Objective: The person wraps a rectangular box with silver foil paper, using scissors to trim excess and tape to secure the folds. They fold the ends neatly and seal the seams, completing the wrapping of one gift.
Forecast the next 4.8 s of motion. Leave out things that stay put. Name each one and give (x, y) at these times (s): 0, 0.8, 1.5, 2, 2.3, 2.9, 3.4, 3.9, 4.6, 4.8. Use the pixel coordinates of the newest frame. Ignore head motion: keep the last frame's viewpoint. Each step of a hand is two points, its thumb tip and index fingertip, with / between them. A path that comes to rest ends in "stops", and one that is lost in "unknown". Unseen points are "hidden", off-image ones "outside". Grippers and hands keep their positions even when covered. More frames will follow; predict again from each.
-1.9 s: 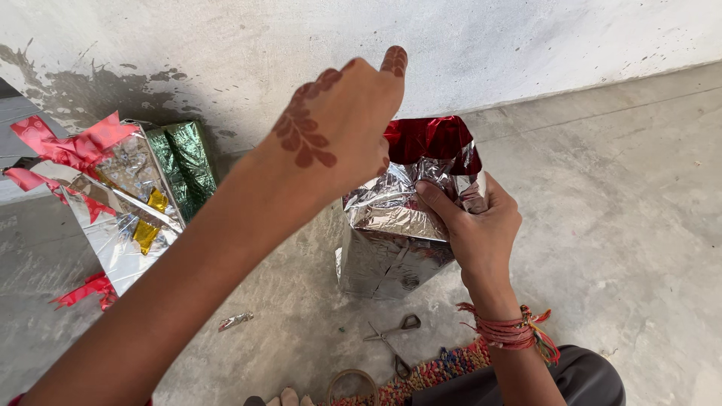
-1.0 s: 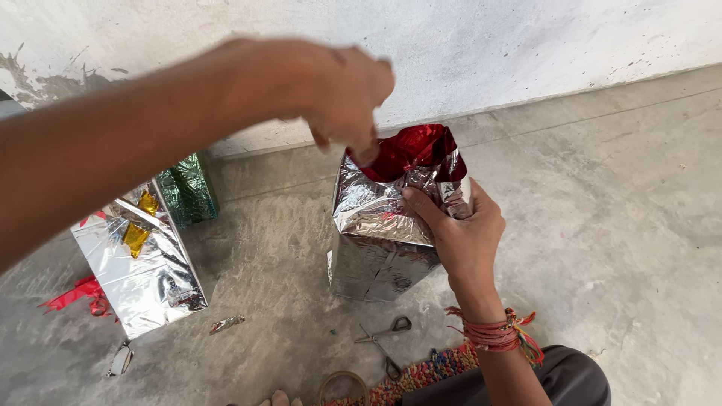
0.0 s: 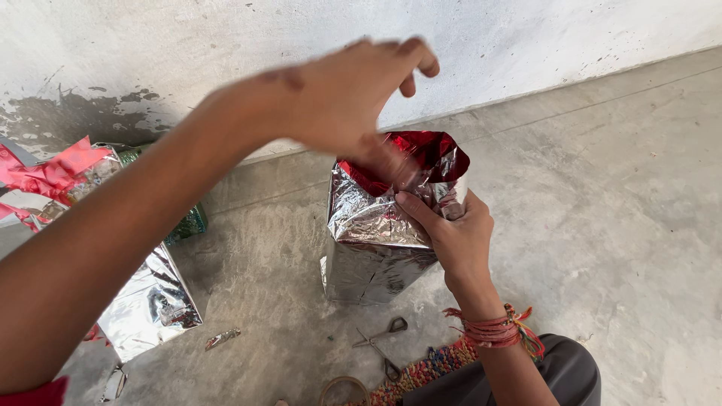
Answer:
black-handled scissors: (380, 344) (380, 344) (380, 348) (395, 349) (441, 335) (532, 175) (522, 166) (523, 167) (540, 158) (556, 148)
left hand: (408, 180)/(431, 68) (395, 216)/(335, 147) (379, 203)/(347, 154) (365, 173)/(367, 160) (361, 147)/(367, 135) (420, 155)/(417, 138) (414, 147)/(417, 137) (412, 146)/(415, 137) (449, 137)/(452, 134) (472, 134)/(467, 137)
right hand: (404, 197)/(414, 194) (430, 190)/(440, 196) (395, 379)/(397, 332) (405, 365)/(410, 348) (435, 345)/(448, 320) (556, 225)/(575, 179) (560, 203)/(581, 177) (566, 189)/(578, 184) (576, 196)/(581, 168) (579, 187)/(579, 160)

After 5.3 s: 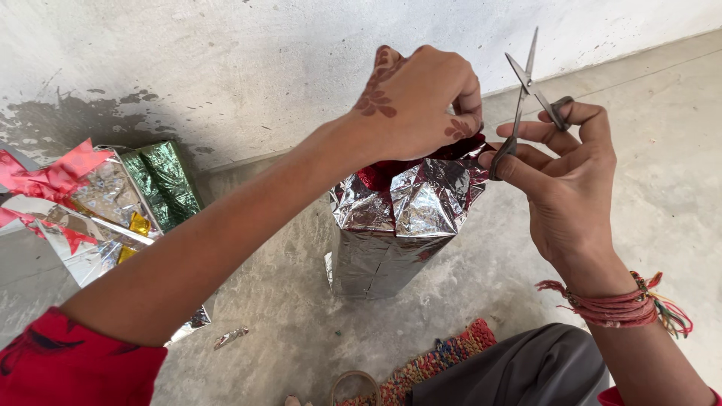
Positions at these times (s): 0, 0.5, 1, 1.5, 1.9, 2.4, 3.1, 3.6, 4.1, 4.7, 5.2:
black-handled scissors: (527, 99) (511, 89) (523, 78) (462, 136) (454, 125) (459, 127) (439, 130) (435, 128) (449, 120) (430, 130) (424, 130)
left hand: (467, 127)/(457, 130) (462, 128)/(452, 128) (463, 53)/(450, 82) (373, 180)/(368, 132) (366, 134)/(371, 126) (362, 128)/(368, 123) (360, 125)/(363, 125) (358, 133)/(351, 108) (355, 131)/(350, 107) (369, 136)/(367, 130) (367, 140)/(367, 131)
right hand: (500, 155)/(550, 116) (482, 143)/(537, 105) (495, 141)/(539, 108) (492, 193)/(516, 132) (497, 173)/(503, 99) (499, 175)/(507, 109) (472, 166)/(488, 127) (471, 154)/(486, 126) (479, 169)/(493, 111) (472, 170)/(484, 120) (463, 159)/(475, 116)

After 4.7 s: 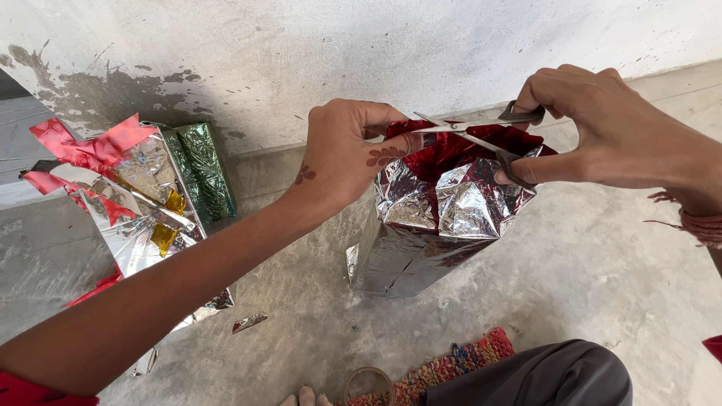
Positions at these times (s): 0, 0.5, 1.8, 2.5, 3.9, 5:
black-handled scissors: (478, 134) (472, 133) (466, 132) (517, 101) (528, 131) (567, 219)
left hand: (423, 135)/(420, 129) (418, 139)/(418, 130) (415, 138)/(420, 130) (417, 122)/(414, 119) (407, 100)/(400, 105) (507, 164)/(509, 164)
right hand: (520, 179)/(536, 129) (511, 166)/(527, 124) (509, 161)/(521, 133) (520, 166)/(548, 129) (529, 189)/(551, 157) (555, 266)/(573, 243)

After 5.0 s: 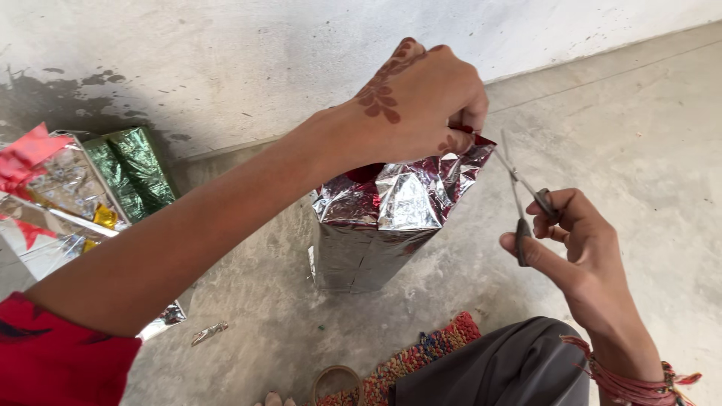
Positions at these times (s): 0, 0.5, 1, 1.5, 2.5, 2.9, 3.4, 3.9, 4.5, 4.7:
black-handled scissors: (520, 194) (514, 192) (532, 188) (554, 198) (449, 132) (492, 112) (511, 120) (515, 125) (502, 138) (499, 142)
left hand: (454, 142)/(457, 142) (469, 152)/(475, 146) (463, 149)/(465, 149) (521, 73)/(516, 80) (331, 103)/(331, 109) (330, 141)/(352, 114) (319, 105)/(347, 104) (304, 139)/(330, 118) (340, 122)/(342, 93) (334, 105)/(333, 69)
right hand: (510, 242)/(528, 217) (508, 239)/(527, 219) (525, 223)/(533, 229) (543, 237)/(532, 231) (474, 195)/(522, 130) (491, 180)/(561, 119) (497, 194)/(571, 137) (505, 204)/(575, 156) (492, 211)/(561, 159) (494, 214)/(555, 170)

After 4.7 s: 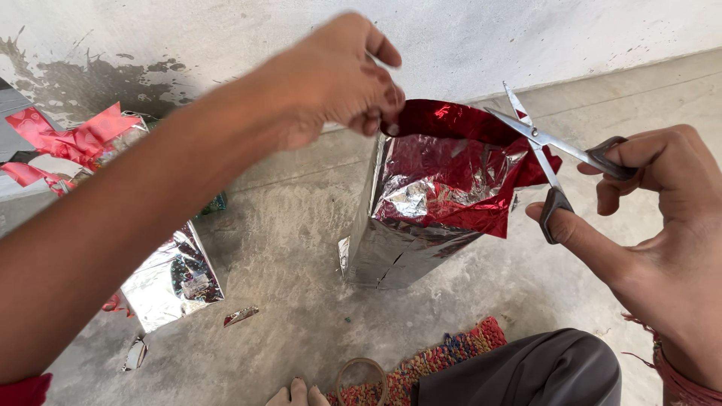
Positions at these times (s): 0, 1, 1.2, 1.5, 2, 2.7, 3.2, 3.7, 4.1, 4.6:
black-handled scissors: (549, 150) (491, 189) (448, 213) (428, 209) (410, 188) (406, 176) (408, 177) (366, 296) (384, 325) (375, 314)
left hand: (390, 104)/(390, 71) (392, 122)/(392, 68) (382, 103)/(389, 75) (392, 121)/(392, 72) (393, 107)/(395, 71) (403, 116)/(392, 97) (405, 117)/(390, 107) (392, 152)/(399, 92) (397, 112)/(400, 101) (453, 235)/(402, 172)
right hand: (539, 218)/(606, 179) (494, 247)/(549, 222) (463, 269)/(512, 245) (445, 260)/(497, 243) (415, 243)/(470, 232) (411, 228)/(460, 217) (428, 219)/(459, 223) (385, 329)/(404, 284) (398, 341)/(401, 315) (396, 326)/(392, 318)

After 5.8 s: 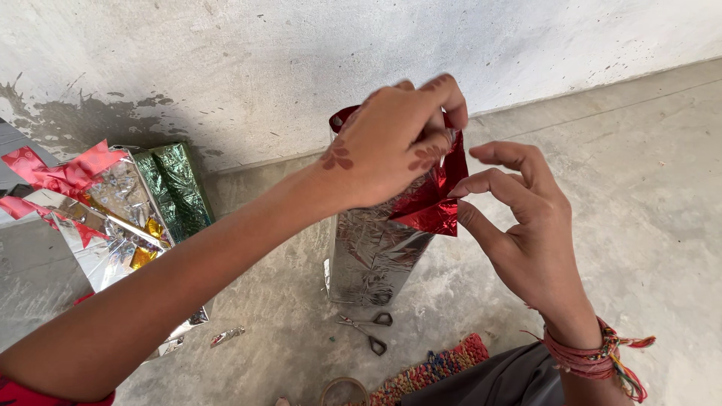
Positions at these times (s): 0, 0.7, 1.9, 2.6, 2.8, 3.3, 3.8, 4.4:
tall box in red-lined silver foil: (389, 214) (392, 217) (400, 230) (394, 232) stops
left hand: (431, 132)/(453, 131) (388, 275)/(324, 162) (391, 216)/(356, 179) (388, 109)/(380, 93) (383, 163)/(364, 145) (362, 166)/(359, 163) (371, 75)/(373, 60) (399, 236)/(357, 190)
right hand: (457, 209)/(457, 190) (452, 208)/(460, 202) (412, 222)/(422, 210) (410, 216)/(424, 208) (411, 216)/(424, 208) (410, 215)/(422, 207) (408, 217)/(419, 211) (405, 219)/(420, 209)

